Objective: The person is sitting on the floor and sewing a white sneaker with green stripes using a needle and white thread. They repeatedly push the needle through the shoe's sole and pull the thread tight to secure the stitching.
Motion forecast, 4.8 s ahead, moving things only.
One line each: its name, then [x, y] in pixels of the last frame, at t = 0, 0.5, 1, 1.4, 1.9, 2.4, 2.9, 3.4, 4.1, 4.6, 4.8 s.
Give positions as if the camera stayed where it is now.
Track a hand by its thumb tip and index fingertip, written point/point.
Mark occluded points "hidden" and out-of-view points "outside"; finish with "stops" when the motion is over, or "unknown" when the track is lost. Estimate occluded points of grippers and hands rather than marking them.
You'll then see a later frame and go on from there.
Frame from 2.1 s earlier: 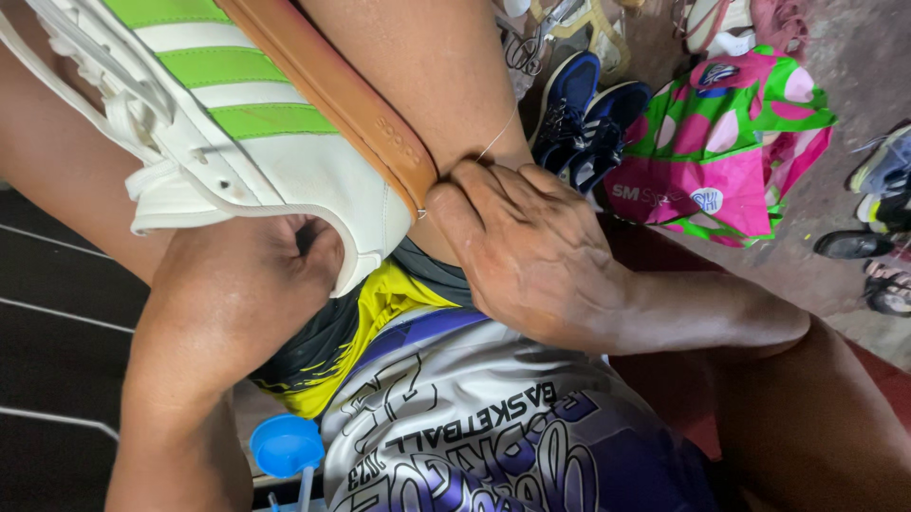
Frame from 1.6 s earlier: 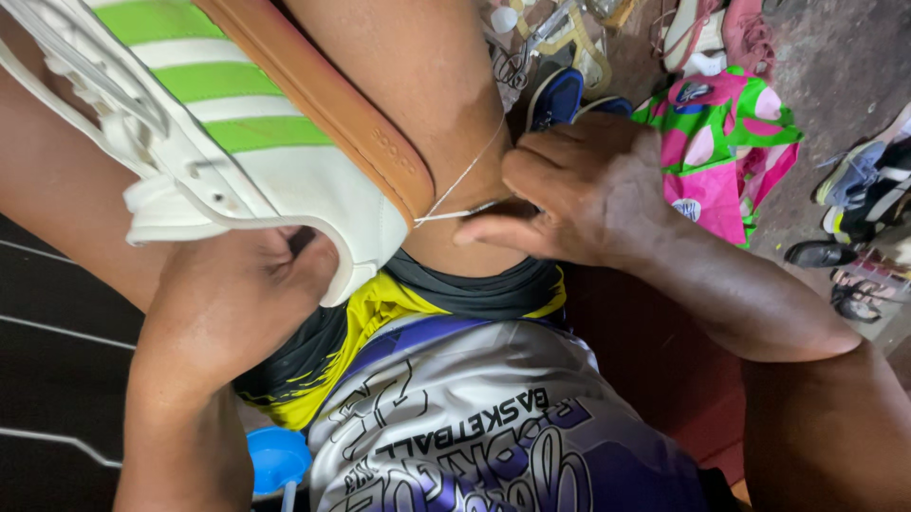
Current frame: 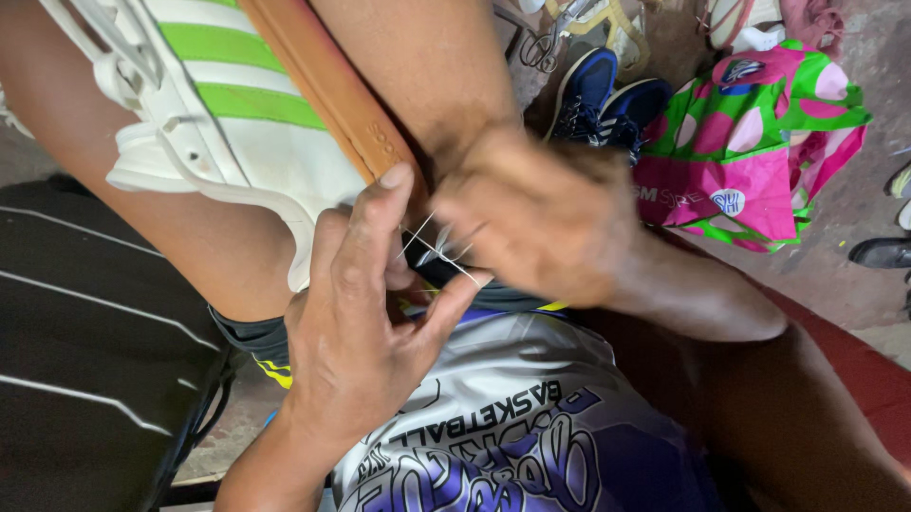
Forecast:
white sneaker with green stripes: [249, 97] [251, 112] [243, 89] [267, 113] [279, 106] [262, 121] [262, 114] [289, 115] [291, 134] [254, 115] [255, 110]
sewing awl with handle: [448, 239] [446, 249] [444, 261] [466, 229] [468, 232] [511, 236] [523, 229] [456, 222] [443, 220] [436, 219] [433, 208]
white thread: [434, 249] [441, 256] [431, 259] [437, 223] [208, 244] [432, 222] [444, 227] [495, 141] [446, 165] [455, 158] [459, 150]
left hand: [478, 280]/[387, 168] [482, 295]/[372, 167] [400, 277]/[345, 201] [326, 234]/[313, 245] [22, 248]/[19, 293] [325, 244]/[314, 247] [314, 219]/[312, 218] [359, 237]/[346, 240] [344, 251]/[345, 232] [361, 245]/[347, 213] [358, 240]/[347, 210]
right hand: [479, 211]/[481, 199] [795, 66]/[805, 65] [481, 240]/[459, 192] [411, 286]/[432, 176] [388, 263]/[424, 170] [474, 278]/[462, 145] [475, 231]/[494, 227] [392, 227]/[419, 235] [514, 131]/[494, 140] [483, 231]/[459, 204] [469, 221]/[445, 187]

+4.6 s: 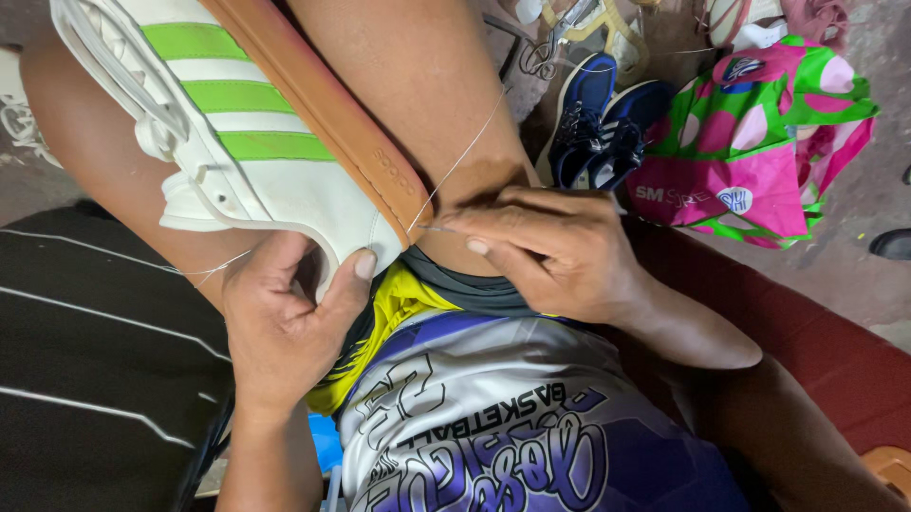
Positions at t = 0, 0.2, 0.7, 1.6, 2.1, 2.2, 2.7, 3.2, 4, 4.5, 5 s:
white sneaker with green stripes: [263, 135] [264, 130] [254, 115] [265, 125] [274, 137] [277, 138] [295, 138] [308, 148] [319, 152] [305, 133] [300, 146]
sewing awl with handle: [438, 228] [435, 218] [506, 236] [426, 219] [421, 221] [420, 219] [413, 215] [498, 216] [478, 214] [496, 217] [451, 226]
white thread: [455, 168] [458, 160] [434, 239] [418, 226] [224, 266] [221, 267] [234, 261] [255, 267] [371, 253] [344, 258] [446, 233]
left hand: [368, 254]/[353, 224] [364, 250]/[353, 222] [354, 242]/[344, 210] [375, 244]/[354, 215] [393, 246]/[362, 231] [394, 244]/[358, 245] [400, 234]/[363, 245] [181, 293]/[181, 302] [348, 290]/[344, 279] [311, 253]/[334, 256] [369, 247]/[372, 248]
right hand: [484, 237]/[460, 213] [470, 228]/[446, 196] [483, 242]/[481, 229] [475, 231]/[438, 209] [469, 241]/[436, 212] [469, 241]/[438, 212] [443, 236]/[437, 213] [459, 225]/[471, 216] [481, 213]/[485, 211] [468, 230]/[467, 216] [472, 238]/[475, 229]

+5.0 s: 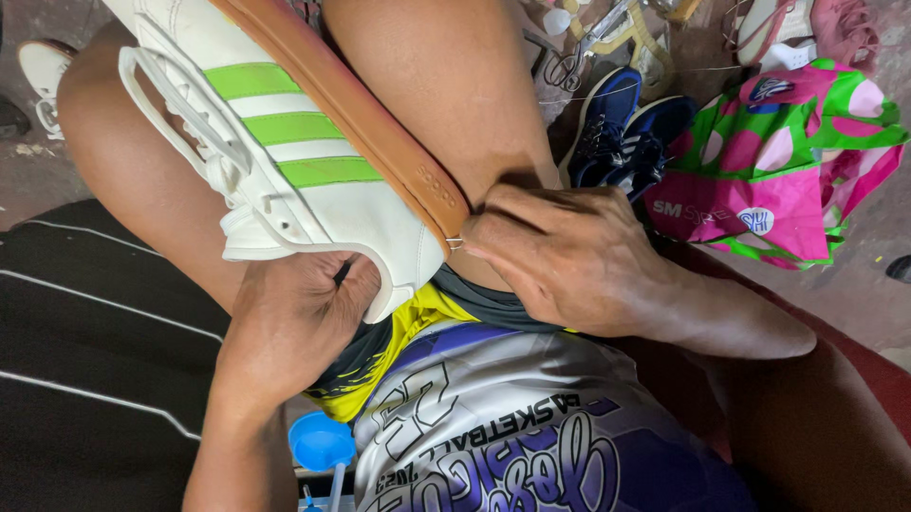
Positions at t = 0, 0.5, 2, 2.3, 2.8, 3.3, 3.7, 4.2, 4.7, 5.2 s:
white sneaker with green stripes: [313, 159] [305, 161] [292, 168] [298, 162] [287, 175] [283, 181] [271, 180] [282, 177] [294, 167] [302, 169]
sewing awl with handle: [460, 239] [448, 238] [527, 239] [510, 259] [562, 245] [541, 247] [525, 249] [505, 251] [467, 256] [469, 251]
white thread: [455, 245] [446, 242] [464, 244] [458, 259] [452, 291] [476, 224] [440, 226] [449, 256] [283, 279] [433, 254]
left hand: [380, 258]/[382, 258] [371, 264]/[386, 245] [446, 270]/[435, 253] [398, 293]/[380, 255] [467, 309]/[430, 200] [480, 317]/[376, 183] [471, 293]/[352, 161] [307, 283]/[303, 270] [220, 289]/[195, 351] [338, 284]/[322, 271]
right hand: [481, 251]/[483, 242] [472, 254]/[469, 239] [496, 264]/[546, 234] [464, 301]/[477, 247] [482, 286]/[488, 262] [736, 29]/[742, 16] [647, 121]/[646, 77] [472, 291]/[446, 205] [394, 299]/[413, 214] [405, 293]/[415, 204]

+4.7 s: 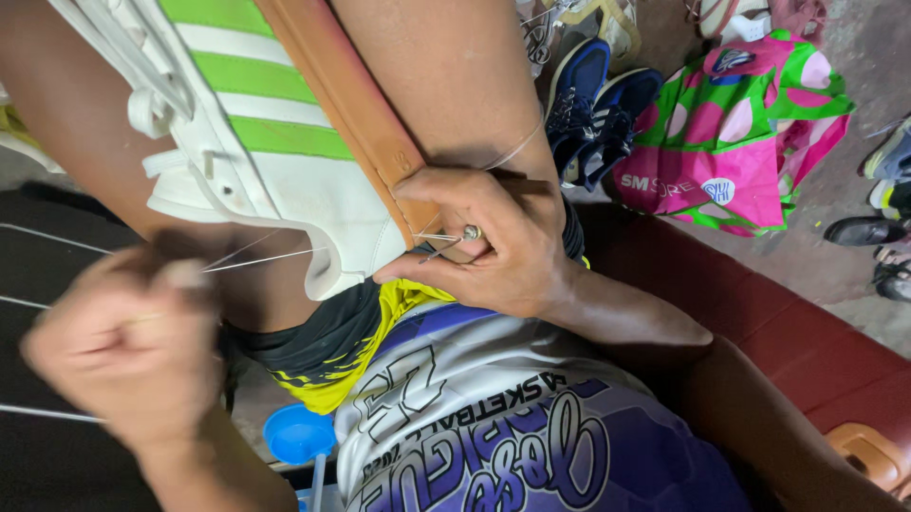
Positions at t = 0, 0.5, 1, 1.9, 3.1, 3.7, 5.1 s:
white sneaker with green stripes: [278, 128] [286, 131] [292, 122] [314, 150] [281, 138] [289, 148] [339, 144]
sewing awl with handle: [468, 232] [472, 226] [536, 225] [460, 226] [440, 221] [428, 215] [521, 209]
white thread: [263, 256] [432, 230] [449, 212] [497, 147] [465, 147] [459, 155] [281, 278]
left hand: [187, 268]/[158, 339] [326, 262]/[308, 247] [348, 232]/[317, 272] [377, 260]/[384, 241] [381, 256]/[346, 253] [397, 240]/[371, 219] [171, 317]/[162, 309]
right hand: [387, 278]/[413, 184] [400, 271]/[415, 173] [480, 274]/[482, 148] [407, 227]/[435, 233] [497, 228]/[463, 207] [485, 235]/[441, 207] [475, 216]/[490, 209]

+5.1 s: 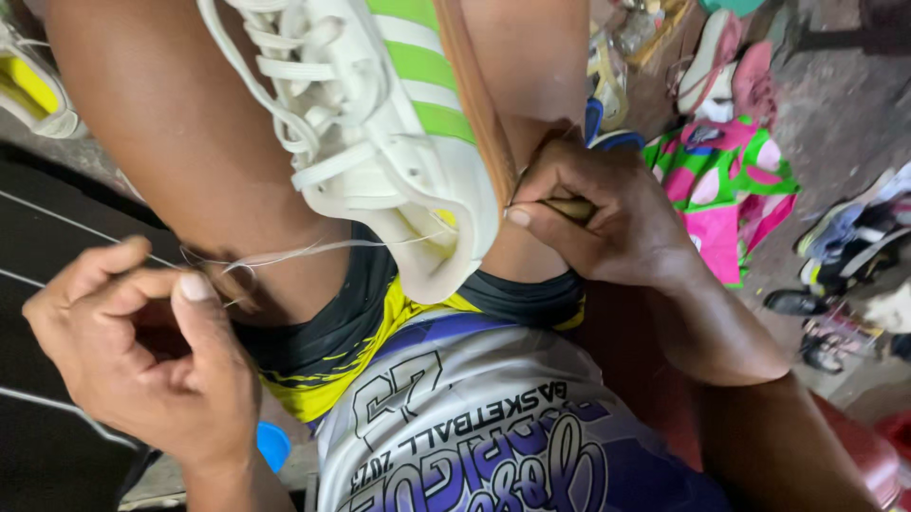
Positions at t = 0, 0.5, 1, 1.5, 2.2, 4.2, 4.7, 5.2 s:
white sneaker with green stripes: [391, 125] [384, 114] [376, 123] [361, 125] [369, 128] [383, 116] [400, 110] [368, 124]
sewing awl with handle: [558, 206] [509, 193] [511, 200] [486, 207] [532, 200] hidden [499, 252] [508, 239]
white thread: [320, 249] [347, 290] [402, 227] [538, 133] [500, 188] [558, 178] [495, 233] [474, 227]
left hand: [206, 275]/[196, 266] [311, 314]/[305, 312] [378, 249]/[388, 226] [403, 228]/[386, 243] [410, 232]/[393, 235] [527, 267]/[478, 109] [516, 253]/[478, 133] [377, 238]/[352, 242]
right hand: [512, 210]/[529, 204] [512, 196]/[525, 185] [512, 211]/[520, 194] [492, 214]/[500, 205] [507, 209]/[577, 180] unknown

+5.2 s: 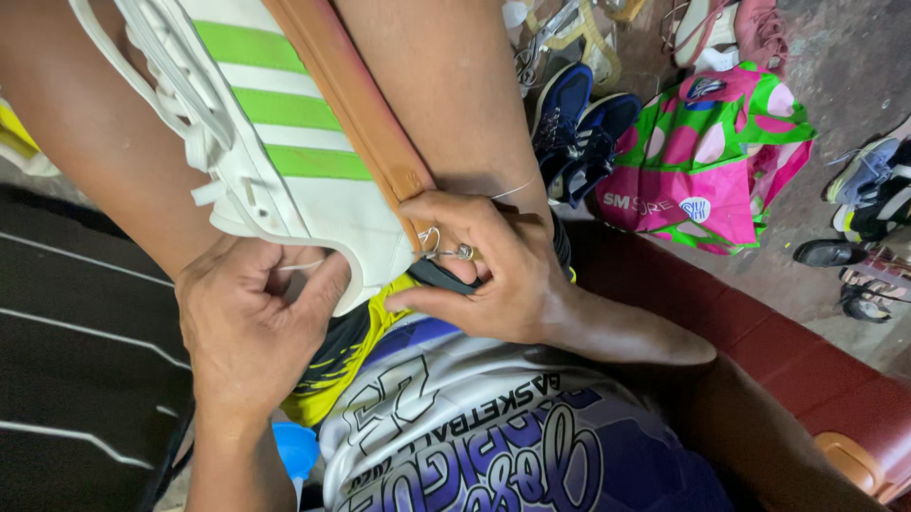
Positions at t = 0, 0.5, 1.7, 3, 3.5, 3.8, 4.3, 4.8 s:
sewing awl with handle: [463, 253] [462, 243] [561, 217] hidden [438, 224] [434, 222] [428, 222] [467, 221]
white thread: [430, 242] [220, 271] [474, 228] [482, 172] [472, 165] [467, 168] [457, 193] hidden
left hand: [334, 260]/[306, 268] [93, 266]/[62, 319] [364, 252]/[362, 214] [381, 264]/[350, 253] [380, 252]/[338, 269] [384, 251]/[338, 278] [400, 240]/[381, 219] [324, 272]/[317, 267]
right hand: [403, 305]/[423, 206] [389, 277]/[417, 205] [509, 227]/[518, 234] [579, 137]/[558, 137] [492, 234]/[454, 206] [491, 239]/[456, 210] [475, 234]/[449, 209] [436, 226]/[452, 217]

